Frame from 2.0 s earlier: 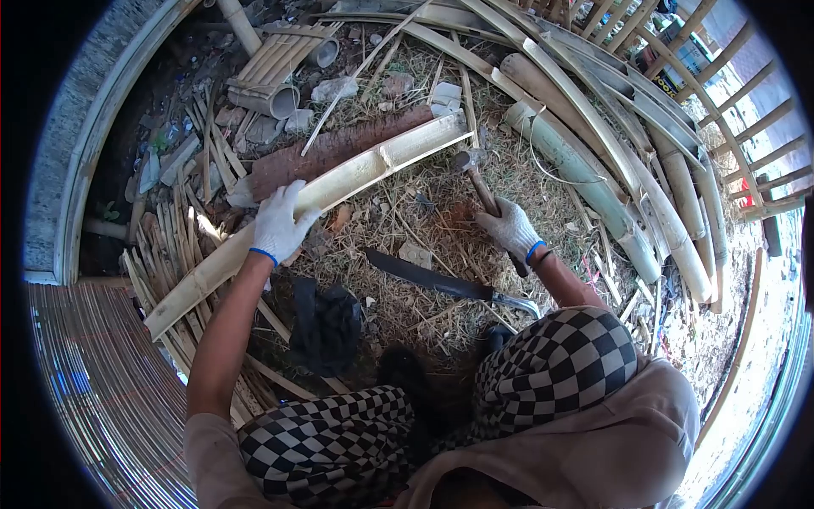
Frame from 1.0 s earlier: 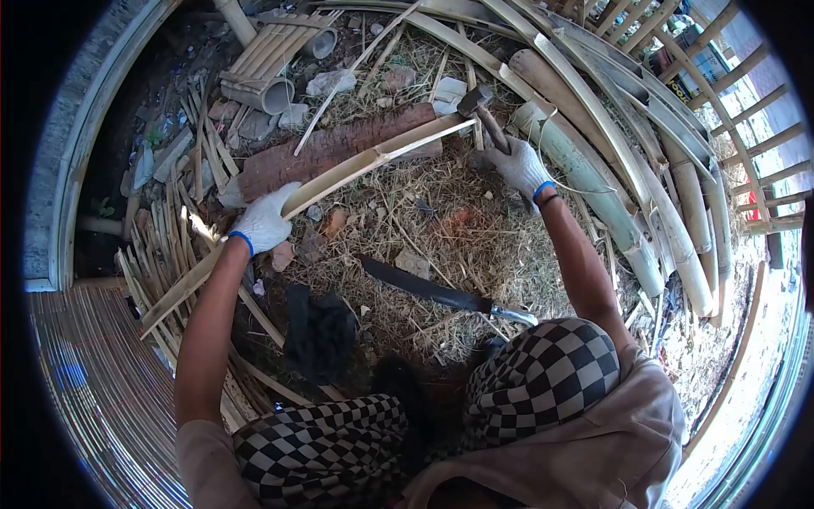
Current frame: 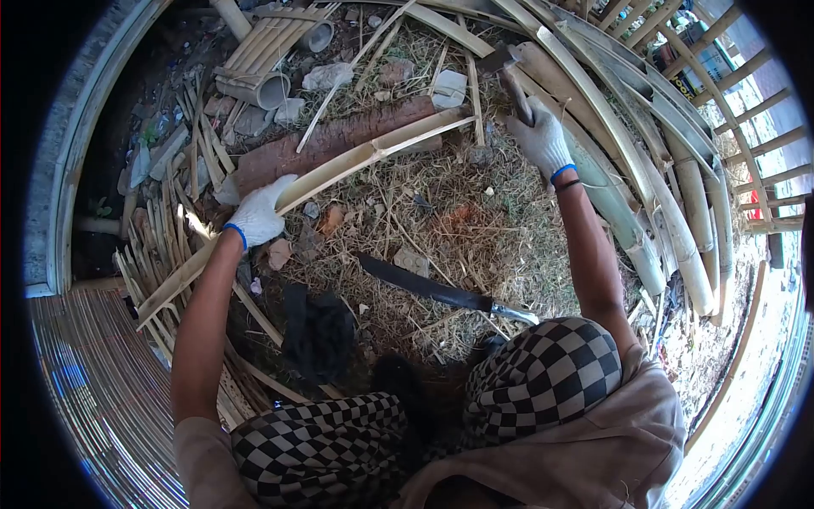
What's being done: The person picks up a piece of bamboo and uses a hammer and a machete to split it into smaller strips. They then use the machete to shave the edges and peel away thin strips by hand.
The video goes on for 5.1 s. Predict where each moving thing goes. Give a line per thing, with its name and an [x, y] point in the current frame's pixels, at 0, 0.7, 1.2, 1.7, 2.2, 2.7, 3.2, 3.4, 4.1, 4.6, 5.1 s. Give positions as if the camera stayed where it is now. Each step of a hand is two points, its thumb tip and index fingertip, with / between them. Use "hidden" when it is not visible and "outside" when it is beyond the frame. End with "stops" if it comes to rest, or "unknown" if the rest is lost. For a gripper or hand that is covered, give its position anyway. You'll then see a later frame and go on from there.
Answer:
long split bamboo piece: [298, 193] [297, 193] [299, 193] [295, 195] [290, 197] [289, 194] [289, 195] [290, 200] [243, 211] [242, 241] [252, 254]
wooden-handled hammer: [518, 99] [506, 126] [515, 109] [528, 112] [511, 126] [500, 126] [513, 130] [505, 147] [523, 322] stops
left hand: [276, 218]/[294, 178] [278, 218]/[297, 179] [280, 216]/[299, 176] [276, 216]/[289, 177] [275, 215]/[285, 176] [274, 214]/[284, 175] [274, 216]/[282, 175] [280, 217]/[283, 178] [238, 238]/[213, 208] [231, 254]/[214, 229] [230, 266]/[216, 238]
right hand: [509, 120]/[518, 123] [503, 138]/[508, 136] [513, 118]/[519, 113] [519, 129]/[528, 128] [509, 144]/[524, 134] [501, 134]/[514, 128] [505, 135]/[516, 129] [496, 157]/[510, 157] [445, 142]/[425, 87] [418, 194]/[416, 156] [423, 225]/[431, 192]

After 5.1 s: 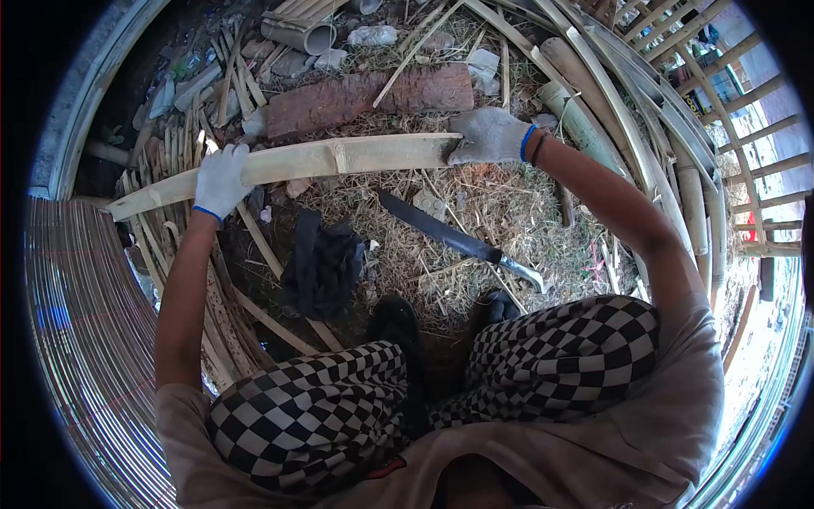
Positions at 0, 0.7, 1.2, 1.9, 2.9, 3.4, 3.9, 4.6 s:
long split bamboo piece: [280, 164] [282, 164] [275, 163] [286, 117] [267, 104] [264, 132] [273, 160] [253, 136]
left hand: [249, 182]/[243, 150] [246, 178]/[245, 147] [230, 170]/[227, 141] [265, 146]/[257, 92] [411, 119]/[398, 41] [386, 160]/[380, 94] [401, 197]/[406, 134] [373, 143]/[372, 80]
right hand: [453, 161]/[462, 136] [452, 177]/[471, 156] [463, 176]/[467, 164] [487, 87]/[475, 117] [437, 47]/[449, 86] [406, 97]/[413, 126] [416, 80]/[433, 109] [391, 213]/[400, 218]

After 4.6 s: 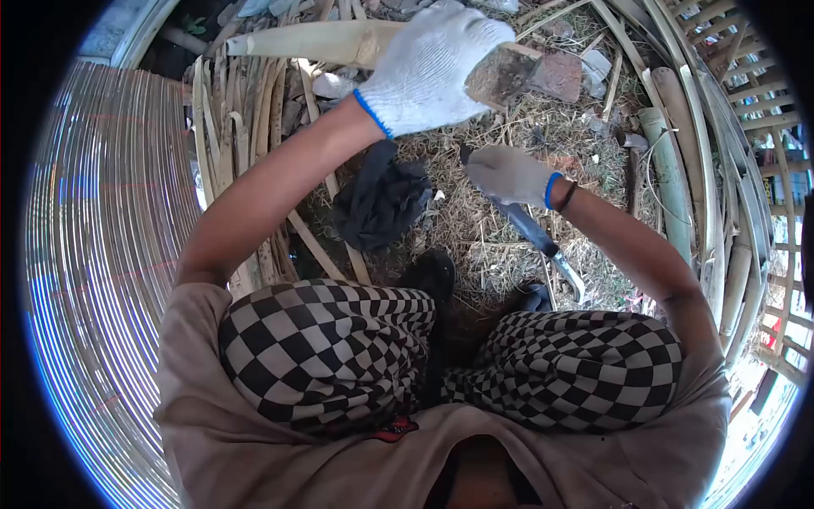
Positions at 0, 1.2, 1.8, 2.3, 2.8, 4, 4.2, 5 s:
long split bamboo piece: [366, 45] [372, 14] [396, 26] [401, 29] [392, 29] [378, 49] [377, 51] [371, 86]
black plastic bag: [382, 199] [573, 110] [640, 201] [647, 186] [655, 225] [691, 320] stops
left hand: [487, 95]/[509, 35] [489, 52]/outside [492, 65]/[516, 16] [492, 69]/[516, 19] [492, 72]/[514, 21] [488, 109]/[489, 56] [486, 111]/[492, 60] [464, 153]/[477, 109]
right hand: [475, 170]/[480, 178] [572, 103]/[559, 76] [649, 215]/[646, 214] [653, 193]/[666, 190] [681, 252]/[681, 243] [510, 110]/[515, 64] [507, 114]/[513, 71] [487, 161]/[502, 130]

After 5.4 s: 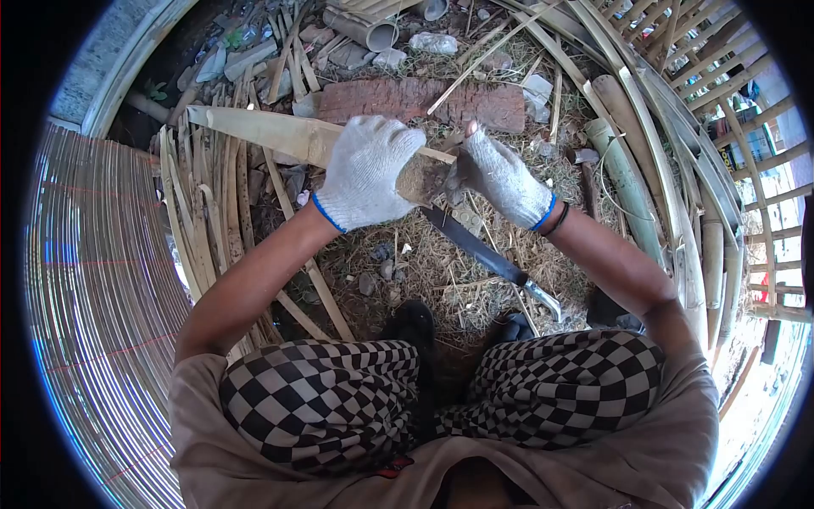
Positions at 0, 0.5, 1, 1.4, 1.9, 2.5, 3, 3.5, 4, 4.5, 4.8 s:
long split bamboo piece: [318, 143] [315, 147] [315, 147] [317, 149] [314, 150] [324, 147] [327, 136] [342, 95] [429, 103] [427, 88] [422, 84]
left hand: [412, 194]/[418, 141] [414, 206]/[419, 150] [410, 204]/[415, 149] [406, 203]/[415, 148] [407, 202]/[412, 152] [402, 214]/[410, 152] [382, 164]/[419, 119] [423, 112]/[440, 80] [532, 140]/[539, 116] [504, 123]/[527, 104] [501, 124]/[522, 101]
right hand: [471, 122]/[445, 160] [428, 92]/[414, 141] [447, 130]/[469, 165] [431, 131]/[449, 169] [427, 138]/[445, 164] [449, 150]/[467, 174] [465, 142]/[472, 169] [510, 171]/[516, 191] [553, 179]/[555, 194] [573, 207]/[591, 194] [585, 197]/[596, 194]

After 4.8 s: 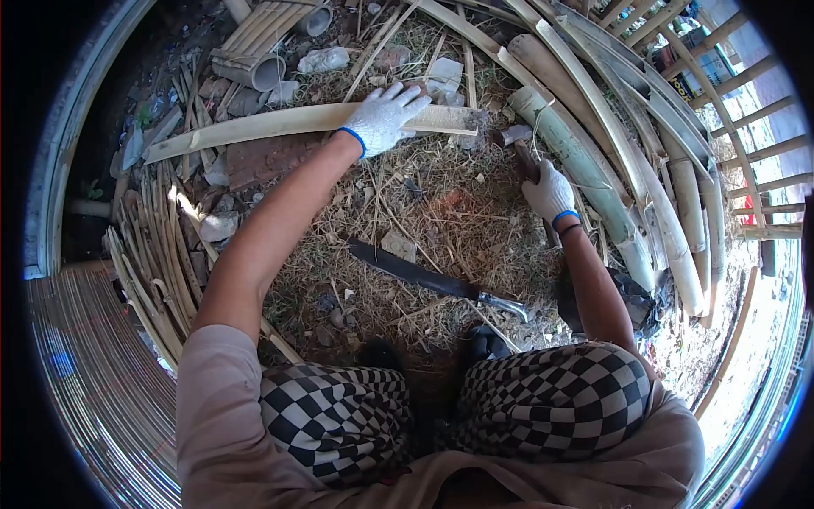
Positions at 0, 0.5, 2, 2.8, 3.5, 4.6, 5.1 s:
long split bamboo piece: [312, 118] [313, 118] [300, 116] [295, 120] [292, 117] [302, 133] [279, 157]
wooden-handled hammer: [533, 172] [516, 135] [499, 139] [508, 124] [500, 130] [514, 165] hidden
left hand: [409, 131]/[426, 97] [402, 141]/[427, 96] [397, 138]/[419, 96] [400, 137]/[414, 102] [400, 134]/[409, 94] [393, 151]/[389, 116] [360, 148]/[367, 146]
right hand: [525, 181]/[538, 173] [503, 147]/[515, 146] [494, 143]/[507, 141] [493, 133]/[510, 139] [491, 141]/[503, 147] [514, 173]/[530, 156] [449, 156]/[440, 162]

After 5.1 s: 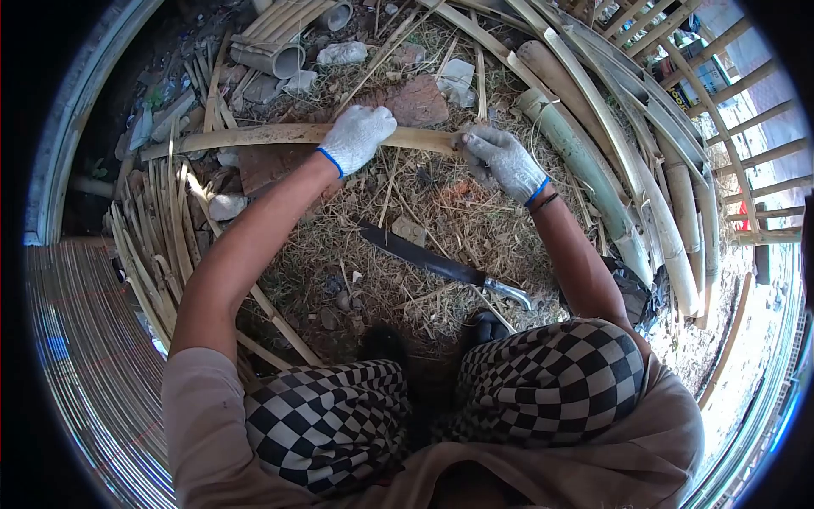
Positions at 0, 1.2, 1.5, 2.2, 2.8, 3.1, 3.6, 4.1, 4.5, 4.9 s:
long split bamboo piece: [303, 134] [289, 110] [294, 122] [304, 120] [307, 119] [307, 107] [315, 92] [325, 69] [356, 74] [369, 81]
left hand: [379, 133]/[386, 131] [383, 116]/[373, 88] [426, 123]/[417, 93] [426, 135]/[436, 96] [420, 130]/[432, 100] [420, 114]/[413, 94] [430, 91]/[422, 72] [453, 49]/[449, 34] [509, 62]/[507, 43] [522, 79]/[516, 53]
right hand: [466, 141]/[456, 147] [438, 117]/[447, 115] [436, 141]/[441, 152] [439, 142]/[446, 150] [430, 127]/[452, 123] [435, 101]/[450, 113] [451, 71]/[457, 84] [535, 57]/[497, 56] [594, 77]/[552, 67] [583, 78]/[553, 69]

